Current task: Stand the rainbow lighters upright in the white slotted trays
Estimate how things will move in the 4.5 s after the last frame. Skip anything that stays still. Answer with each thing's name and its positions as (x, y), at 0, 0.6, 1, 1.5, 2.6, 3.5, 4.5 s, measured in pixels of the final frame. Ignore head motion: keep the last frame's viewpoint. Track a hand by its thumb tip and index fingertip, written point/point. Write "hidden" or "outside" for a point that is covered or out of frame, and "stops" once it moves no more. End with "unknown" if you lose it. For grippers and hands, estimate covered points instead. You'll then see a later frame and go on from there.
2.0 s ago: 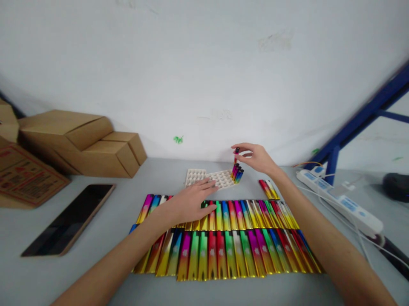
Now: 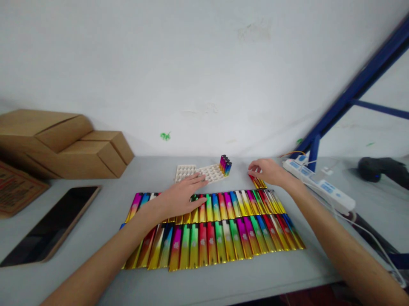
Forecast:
red and gold lighter: (255, 179) (251, 174) (246, 174) (247, 182) (245, 183) (245, 156) (218, 151)
right hand: (250, 170)/(250, 170) (243, 173)/(245, 175) (243, 174)/(238, 178) (240, 173)/(248, 188) (239, 175)/(246, 188) (245, 149)/(236, 149) (218, 147)/(218, 141)

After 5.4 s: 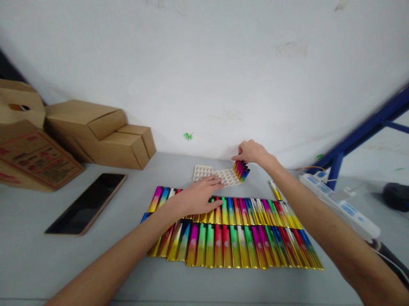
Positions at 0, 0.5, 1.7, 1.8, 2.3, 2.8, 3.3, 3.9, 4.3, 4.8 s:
silver and gold lighter: (275, 190) (275, 190) (275, 190) (275, 190) (275, 190) (276, 190) (275, 188) (271, 192) (269, 190) (267, 192)
right hand: (234, 159)/(241, 159) (235, 158)/(242, 159) (232, 159)/(237, 163) (234, 156)/(237, 161) (253, 151)/(247, 156) (271, 184)/(274, 183) (271, 182)/(261, 183) (266, 184)/(275, 200) (266, 182)/(273, 199) (264, 185)/(273, 200)

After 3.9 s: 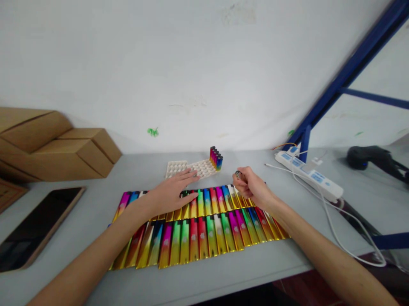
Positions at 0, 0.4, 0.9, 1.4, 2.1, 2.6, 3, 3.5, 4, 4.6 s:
silver and gold lighter: (241, 177) (240, 175) (238, 177) (235, 170) (209, 162) (211, 165) stops
right hand: (236, 170)/(245, 184) (235, 168)/(244, 183) (234, 171)/(243, 185) (233, 163)/(226, 166) (210, 162)/(206, 159) (216, 163)/(205, 156) (216, 165)/(202, 157) (211, 166)/(199, 155) (249, 168)/(246, 164) (267, 189)/(265, 183)

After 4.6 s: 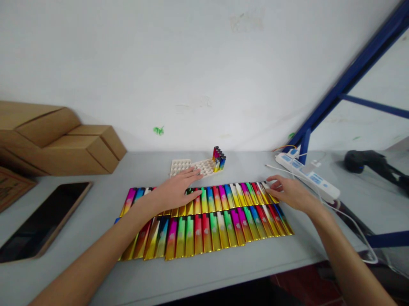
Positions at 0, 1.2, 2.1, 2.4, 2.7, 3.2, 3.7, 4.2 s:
silver and gold lighter: (271, 192) (237, 171) (235, 166) (226, 160) (211, 156) (210, 161) stops
right hand: (268, 189)/(265, 183) (228, 172)/(237, 180) (233, 168)/(228, 171) (222, 158)/(218, 154) (209, 154)/(209, 152) (212, 158)/(210, 158) (215, 157)/(211, 159) (217, 157)/(212, 160)

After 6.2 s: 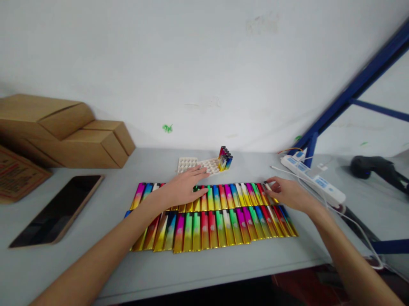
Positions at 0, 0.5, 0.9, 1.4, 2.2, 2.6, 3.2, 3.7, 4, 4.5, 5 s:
silver and gold lighter: (270, 193) (253, 169) (244, 171) (241, 178) (242, 177) (240, 171) (234, 153) (217, 153) (219, 157) stops
right hand: (268, 190)/(266, 185) (251, 167)/(242, 167) (241, 172)/(238, 170) (231, 181)/(241, 188) (234, 178)/(243, 186) (233, 174)/(241, 183) (234, 151)/(228, 148) (216, 150)/(209, 144) (219, 154)/(215, 154) (215, 155)/(221, 155) (216, 156)/(223, 156)

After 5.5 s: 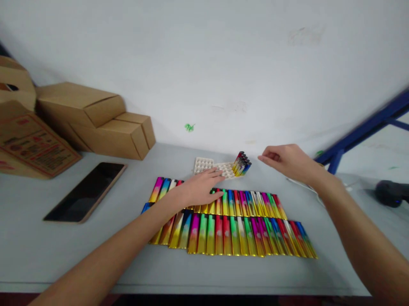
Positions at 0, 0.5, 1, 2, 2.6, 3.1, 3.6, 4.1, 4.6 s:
red and gold lighter: (279, 206) (281, 204) (286, 182) (269, 186) (272, 172) (241, 148) (234, 155) (234, 160) (233, 162)
right hand: (259, 158)/(263, 163) (277, 197)/(276, 195) (283, 176)/(276, 177) (262, 181)/(269, 194) (270, 162)/(258, 166) (238, 145)/(242, 140) (239, 154)/(231, 151) (239, 156)/(232, 157) (238, 156)/(232, 158)

